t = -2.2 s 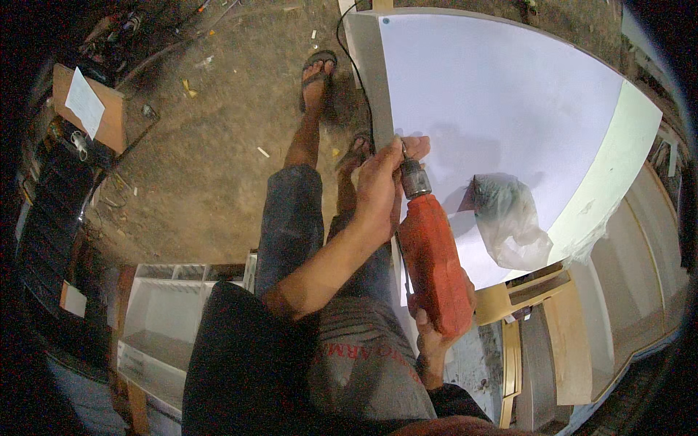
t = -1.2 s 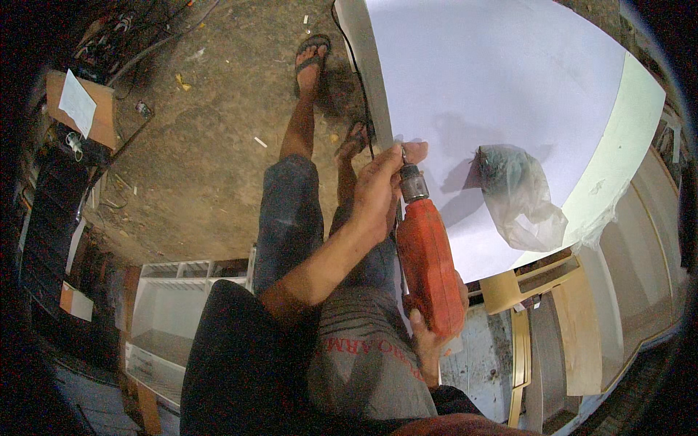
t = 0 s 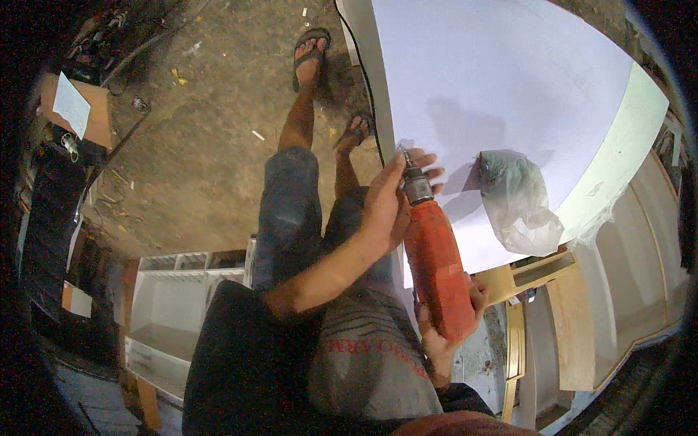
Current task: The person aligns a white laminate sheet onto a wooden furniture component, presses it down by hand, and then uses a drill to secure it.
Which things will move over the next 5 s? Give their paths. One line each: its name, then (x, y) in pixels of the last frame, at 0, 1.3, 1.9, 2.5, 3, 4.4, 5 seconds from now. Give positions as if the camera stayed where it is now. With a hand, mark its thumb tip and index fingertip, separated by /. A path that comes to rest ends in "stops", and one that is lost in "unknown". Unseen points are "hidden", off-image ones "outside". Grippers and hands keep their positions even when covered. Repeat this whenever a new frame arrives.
orange corded electric drill: (436, 259) (429, 248) (426, 313) (444, 342) (445, 348) (448, 417) (454, 388)
small metal screw: hidden hidden hidden hidden hidden outside (486, 423)
left hand: (398, 155)/(420, 156) (431, 161)/(428, 166) (397, 210)/(398, 198) (499, 156)/(496, 146) (491, 148)/(487, 140) outside (486, 431)/(495, 418)
right hand: (417, 307)/(465, 280) (414, 292)/(455, 267) (416, 340)/(437, 317) (432, 361)/(433, 344) (431, 367)/(428, 346) (431, 421)/(455, 409) (435, 398)/(451, 381)

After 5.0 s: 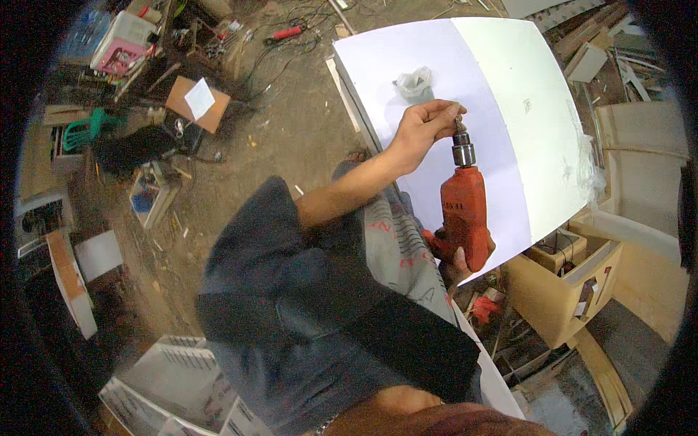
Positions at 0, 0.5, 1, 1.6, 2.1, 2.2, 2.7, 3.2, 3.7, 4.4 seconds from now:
orange corded electric drill: (466, 209) (422, 197) (410, 179) (400, 173) (403, 171) (403, 172) (402, 177) (399, 175) (396, 179) (404, 172)
small metal screw: (457, 117) (413, 140) (396, 157) (388, 157) (391, 158) (390, 159) (388, 157) (387, 161) (384, 162) (392, 156)
left hand: (453, 108)/(461, 111) (409, 135)/(415, 138) (391, 155)/(397, 156) (387, 156)/(391, 158) (388, 159)/(393, 159) (388, 160)/(392, 160) (387, 157)/(390, 158) (384, 159)/(388, 161) (383, 160)/(387, 162) (388, 156)/(394, 157)
right hand: (453, 234)/(466, 220) (423, 215)/(431, 212) (410, 187)/(420, 187) (399, 182)/(412, 183) (401, 181)/(414, 181) (401, 181)/(414, 182) (397, 187)/(412, 190) (393, 186)/(409, 187) (393, 191)/(407, 191) (401, 183)/(416, 181)

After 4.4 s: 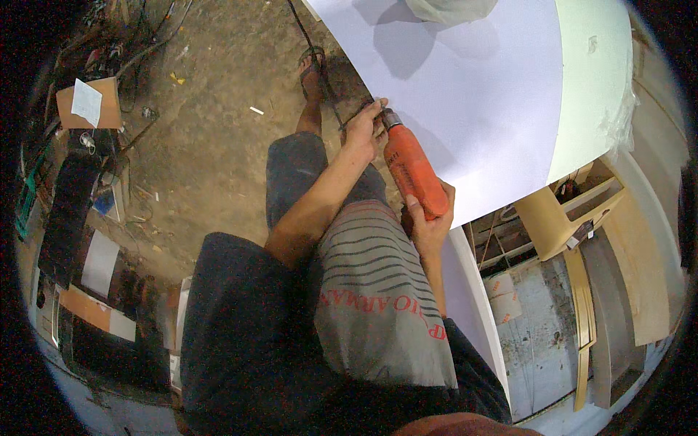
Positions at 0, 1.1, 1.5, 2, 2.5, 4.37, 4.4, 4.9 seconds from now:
orange corded electric drill: (412, 167) (411, 163) (412, 162) (414, 160) (416, 158) (449, 219) (450, 218) (451, 231)
left hand: (376, 103)/(385, 102) (376, 101)/(384, 102) (375, 102)/(384, 103) (374, 101)/(384, 103) (403, 108)/(407, 119) outside outside outside
right hand: (410, 196)/(431, 181) (409, 190)/(432, 175) (410, 191)/(432, 175) (411, 186)/(434, 171) (412, 183)/(434, 169) (436, 245)/(455, 240) (435, 245)/(453, 240) (435, 259)/(457, 251)

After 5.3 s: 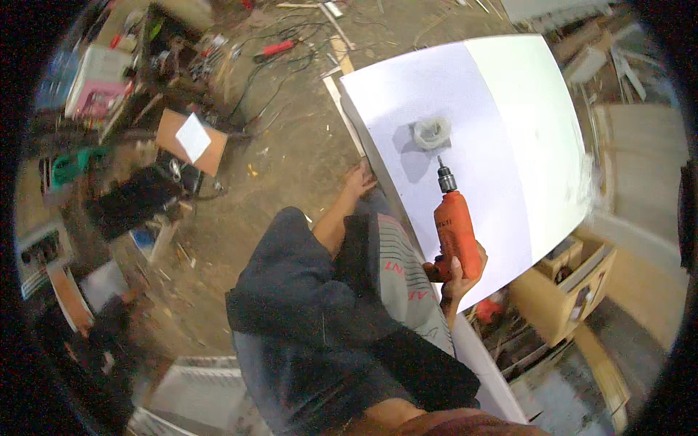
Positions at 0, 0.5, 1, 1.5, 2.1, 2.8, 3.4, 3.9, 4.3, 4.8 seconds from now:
orange corded electric drill: (455, 231) (504, 220) (557, 239) (557, 377) (544, 396) (514, 422) (527, 406) (523, 365) (532, 372) (533, 344)
left hand: (360, 159)/(361, 160) (351, 124)/(353, 127) (318, 4)/(321, 7) (558, 30)/(557, 33) unknown
right hand: (453, 257)/(470, 243) (505, 271)/(517, 235) (542, 289)/(549, 236) (535, 393)/(551, 379) (529, 406)/(545, 392) (501, 431)/(515, 421) (512, 422)/(524, 411) (517, 382)/(531, 362) (529, 383)/(544, 371) (530, 362)/(541, 346)

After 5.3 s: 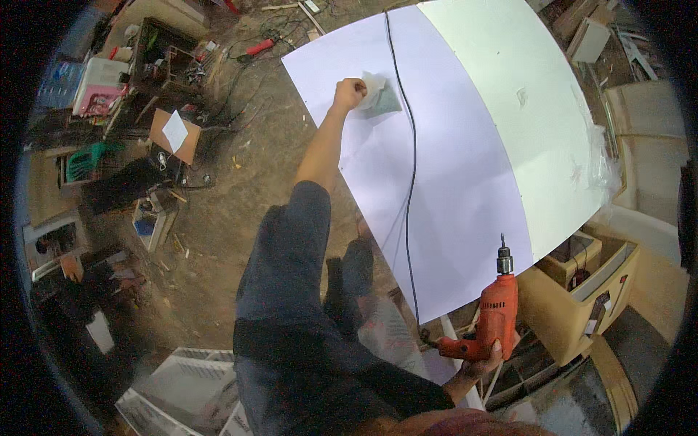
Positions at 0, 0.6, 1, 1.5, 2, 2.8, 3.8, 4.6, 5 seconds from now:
orange corded electric drill: (497, 313) (488, 280) (486, 278) (487, 293) (484, 327) (493, 371) (411, 264) stops
small metal screw: hidden hidden hidden hidden (467, 246) (465, 320) (390, 234) stops
left hand: (360, 92)/(361, 88) (378, 92)/(367, 91) (375, 94)/(368, 92) (357, 84)/(355, 81) (463, 250)/(473, 232) (465, 342)/(469, 311) (386, 235)/(391, 228) stops
right hand: (496, 344)/(506, 327) (492, 311)/(502, 296) (491, 309)/(501, 297) (486, 324)/(502, 306) (481, 368)/(500, 336) (492, 388)/(517, 374) (417, 284)/(425, 260) (415, 282)/(420, 259) (414, 279)/(418, 257)

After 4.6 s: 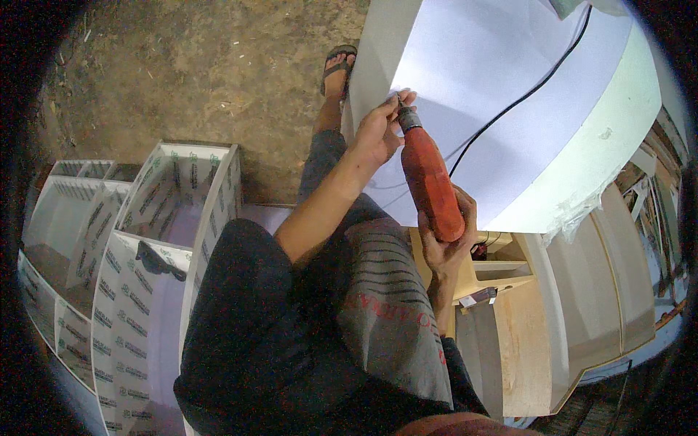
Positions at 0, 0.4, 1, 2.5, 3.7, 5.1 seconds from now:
orange corded electric drill: (429, 180) (429, 177) (430, 180) (415, 176) (432, 177) (439, 169)
left hand: (395, 97)/(407, 94) (395, 96)/(409, 94) (396, 121)/(389, 93) (397, 98)/(413, 98) (417, 103)/(430, 105) (434, 101)/(429, 107)
right hand: (423, 216)/(450, 191) (424, 211)/(451, 188) (425, 212)/(454, 191) (400, 218)/(440, 189) (427, 212)/(458, 192) (433, 199)/(468, 179)

